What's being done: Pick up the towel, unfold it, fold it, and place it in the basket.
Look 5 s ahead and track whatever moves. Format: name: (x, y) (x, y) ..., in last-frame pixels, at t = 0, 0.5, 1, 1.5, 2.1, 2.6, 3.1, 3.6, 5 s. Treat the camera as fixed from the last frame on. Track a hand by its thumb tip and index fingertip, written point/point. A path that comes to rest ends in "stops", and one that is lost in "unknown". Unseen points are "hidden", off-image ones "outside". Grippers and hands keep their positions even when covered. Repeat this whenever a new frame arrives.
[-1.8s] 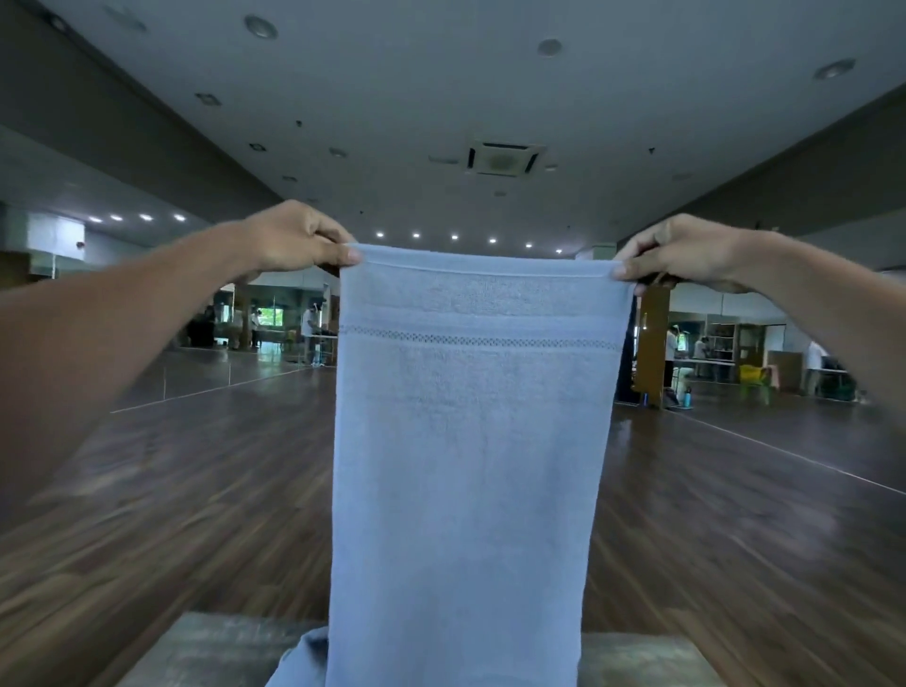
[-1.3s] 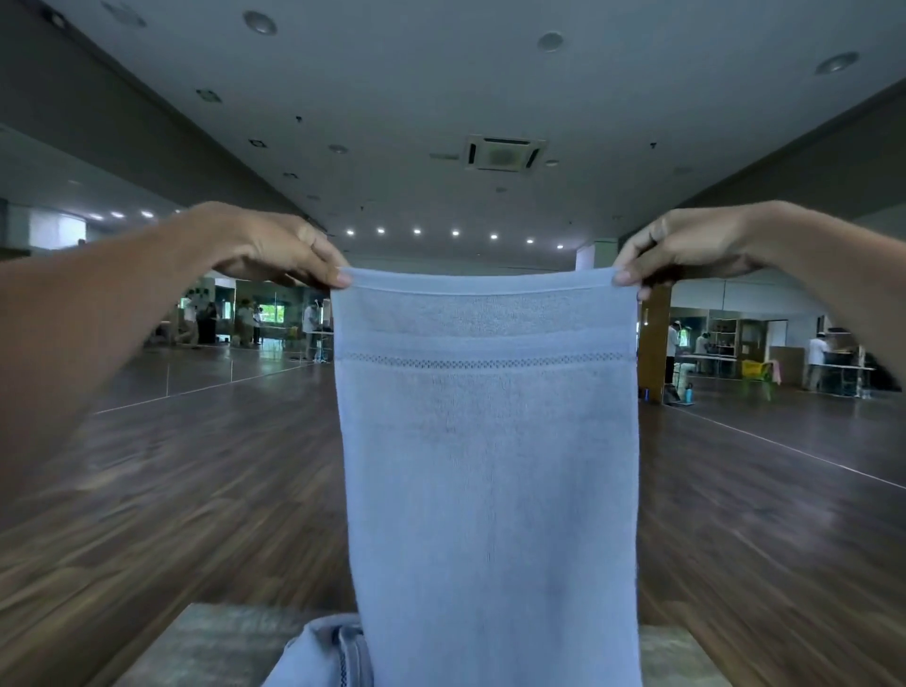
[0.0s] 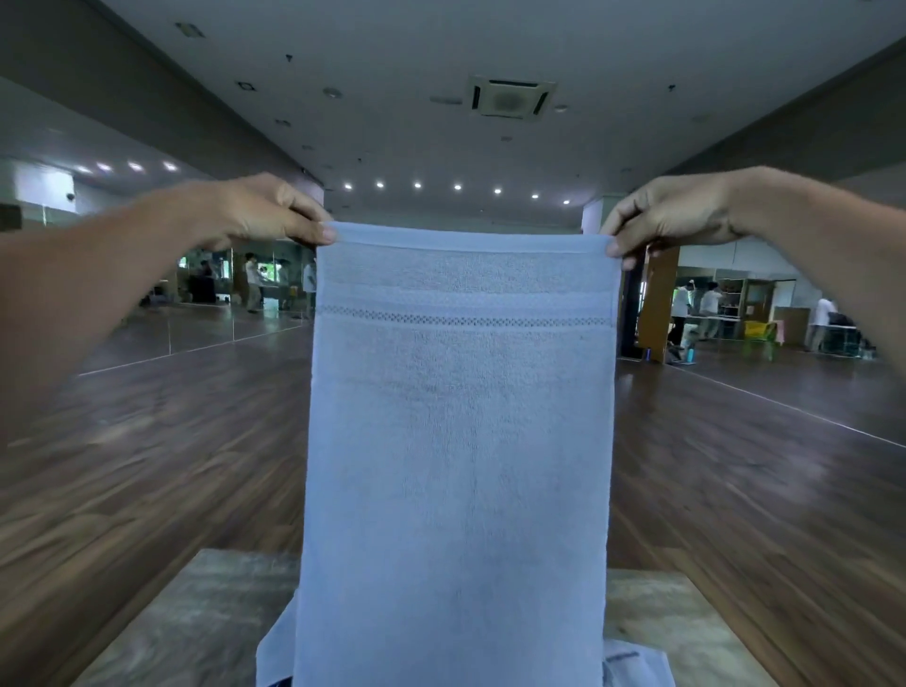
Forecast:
white towel with checkered stripe: (457, 467) (436, 541) outside outside outside outside (474, 500) (484, 437) (473, 650)
left hand: (338, 243)/(342, 243) (348, 321)/(345, 315) (315, 642)/(313, 649) outside outside (314, 670)/(294, 669) (361, 378)/(351, 377) (368, 326)/(359, 329) (365, 493)/(356, 486)
right hand: (616, 257)/(604, 259) (558, 336)/(554, 334) (549, 619)/(538, 615) outside outside (572, 666)/(565, 653) (599, 383)/(590, 391) (642, 353)/(626, 352) unknown

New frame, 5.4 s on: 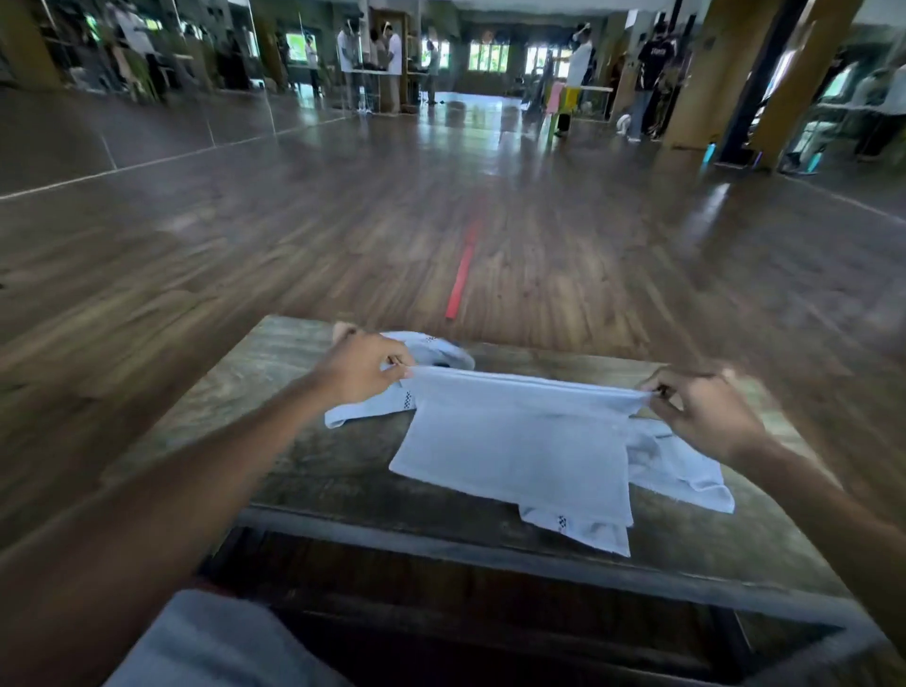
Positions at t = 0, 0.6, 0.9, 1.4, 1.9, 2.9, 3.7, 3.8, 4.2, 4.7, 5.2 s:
white towel with checkered stripe: (517, 432) (520, 458) (511, 481) (507, 480) (505, 484) (549, 280) (566, 281) (567, 321) (527, 401) (516, 497) (507, 493)
left hand: (411, 366)/(408, 370) (394, 475)/(400, 465) (386, 518)/(389, 513) (380, 519)/(387, 511) (384, 533)/(382, 527) (405, 216)/(395, 212) (402, 227)/(406, 219) (391, 254)/(395, 255) (391, 351)/(392, 340) (387, 408)/(391, 408) (398, 410)/(402, 404)
right hand: (653, 403)/(642, 401) (625, 535)/(618, 526) (632, 547)/(625, 536) (632, 544)/(621, 535) (626, 545)/(621, 531) (724, 257)/(711, 256) (792, 274)/(742, 274) (787, 300)/(745, 302) (680, 373)/(669, 371) (656, 440)/(640, 436) (622, 438)/(623, 428)

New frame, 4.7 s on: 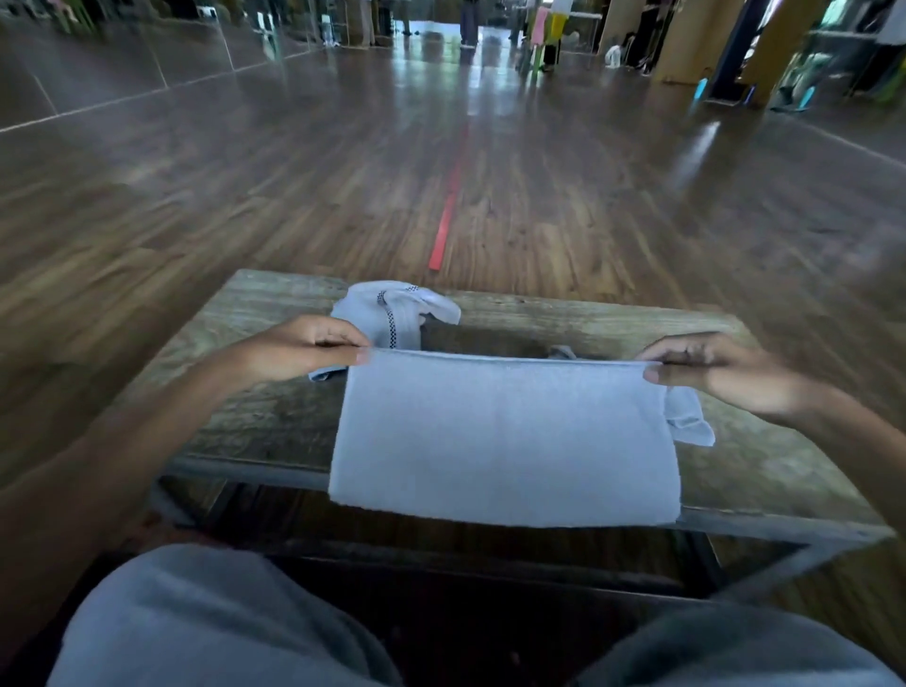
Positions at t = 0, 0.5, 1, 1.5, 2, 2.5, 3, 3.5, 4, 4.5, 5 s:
white towel with checkered stripe: (505, 439) (496, 437) (488, 437) (494, 434) (489, 436) (477, 424) (434, 428) (427, 427) (428, 451) (420, 434) (426, 413)
left hand: (370, 356)/(375, 356) (383, 359)/(387, 354) (449, 426)/(434, 386) (485, 454)/(483, 438) (612, 496)/(609, 482) (532, 454)/(526, 451) (363, 449)/(369, 456) (351, 421)/(341, 427) (364, 407)/(364, 412) (384, 396)/(386, 378) (408, 393)/(392, 364)
right hand: (645, 377)/(629, 374) (610, 379)/(611, 369) (497, 432)/(518, 417) (586, 400)/(588, 380) (603, 397)/(602, 399) (568, 354)/(559, 355) (417, 357)/(428, 363) (406, 372)/(411, 366) (442, 393)/(442, 396) (445, 392)/(452, 377) (434, 392)/(446, 364)

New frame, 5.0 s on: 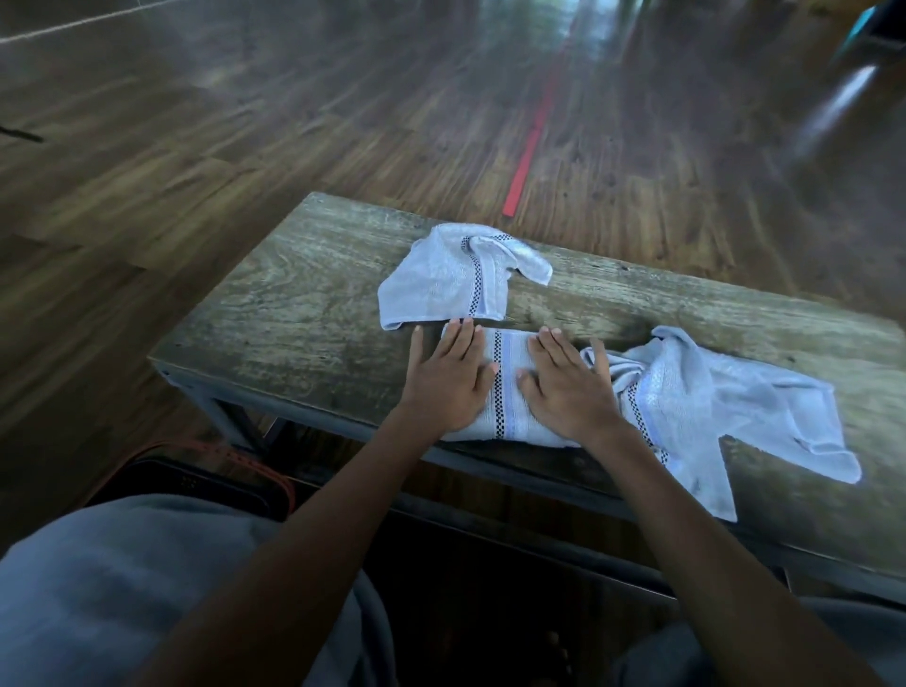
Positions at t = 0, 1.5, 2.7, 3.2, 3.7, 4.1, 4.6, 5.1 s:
white towel with checkered stripe: (507, 385) (496, 391) (505, 398) (505, 397) (505, 398) (504, 402) (498, 399) (491, 407)
left hand: (491, 360)/(474, 323) (475, 444)/(470, 434) (523, 400)/(513, 354) (521, 400)/(510, 352) (517, 401)/(507, 356) (492, 389)/(481, 347) (464, 394)/(445, 351) (447, 388)/(427, 353)
right hand: (522, 364)/(535, 332) (491, 381)/(503, 342) (549, 451)/(552, 458) (546, 450)/(550, 457) (545, 443)/(554, 470) (548, 389)/(562, 366) (537, 385)/(578, 378) (525, 386)/(545, 379)

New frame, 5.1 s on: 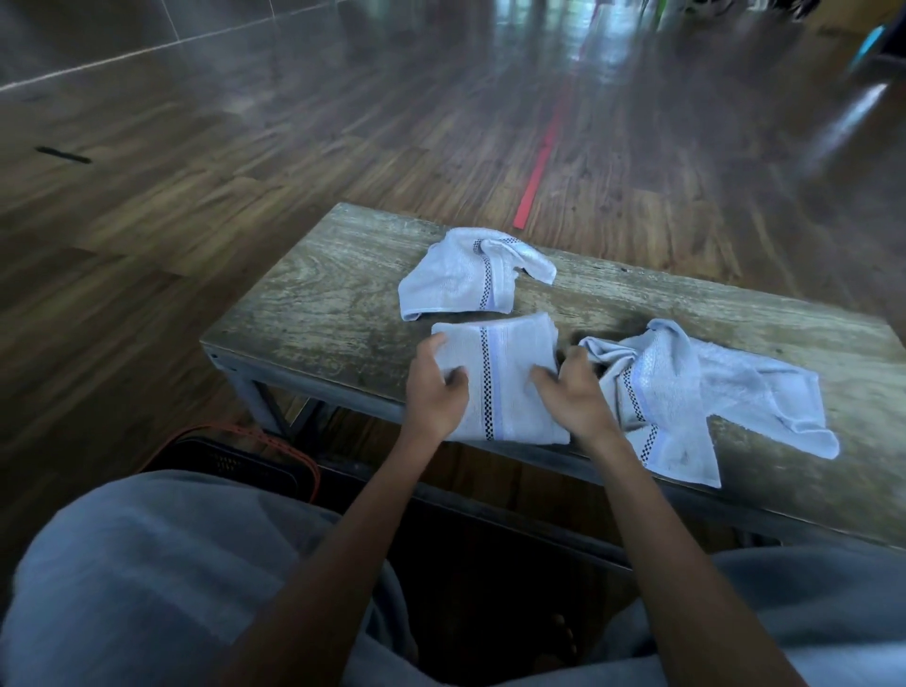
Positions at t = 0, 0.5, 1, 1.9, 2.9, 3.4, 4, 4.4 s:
white towel with checkered stripe: (498, 380) (329, 380) (24, 537) (180, 541) (188, 544) (129, 571) hidden hidden
left hand: (460, 366)/(442, 336) (289, 374)/(272, 346) outside (152, 584)/(128, 571) (175, 565)/(146, 558) (63, 435)/(55, 446) (433, 330)/(418, 319) (620, 400)/(610, 390)
right hand: (529, 365)/(547, 361) (403, 322)/(384, 298) (170, 430)/(123, 399) (222, 498)/(197, 495) (202, 527)/(198, 495) (144, 394)/(170, 383) (526, 336)/(533, 344) (697, 417)/(697, 417)

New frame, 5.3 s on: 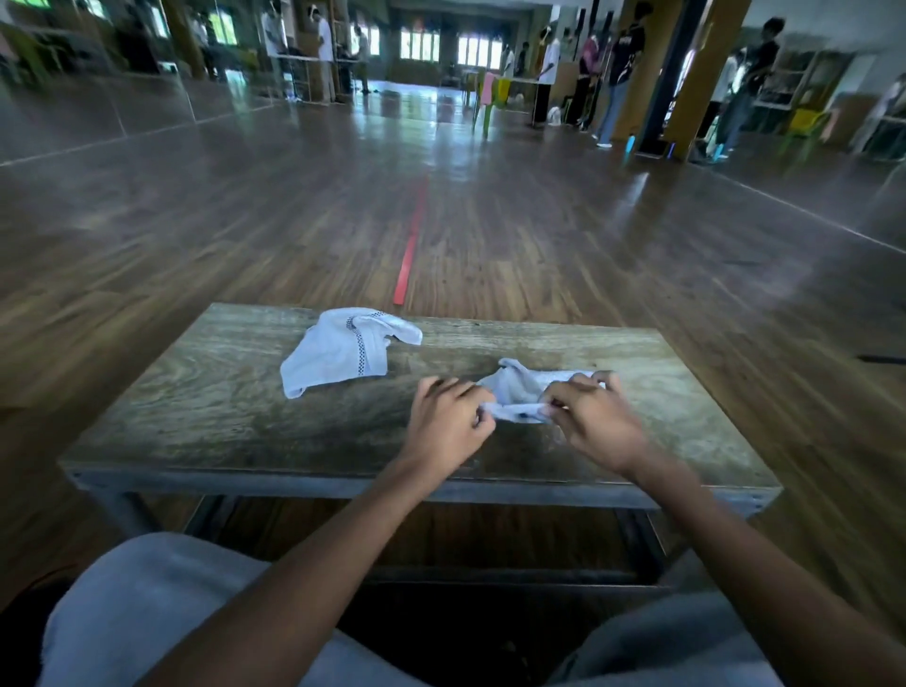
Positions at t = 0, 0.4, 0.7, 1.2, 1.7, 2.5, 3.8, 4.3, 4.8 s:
white towel with checkered stripe: (524, 392) (544, 321) (501, 245) (492, 246) (537, 253) (509, 244) (494, 86) (496, 131) (498, 171)
left hand: (483, 414)/(486, 414) (474, 196)/(484, 200) (460, 32)/(469, 43) (494, 71)/(494, 71) (572, 134)/(555, 151) (555, 92)/(558, 94) outside unknown
right hand: (548, 405)/(550, 411) (607, 179)/(600, 187) (632, 58)/(627, 73) outside/(611, 7) (589, 43)/(590, 57) (567, 117)/(571, 126) outside unknown

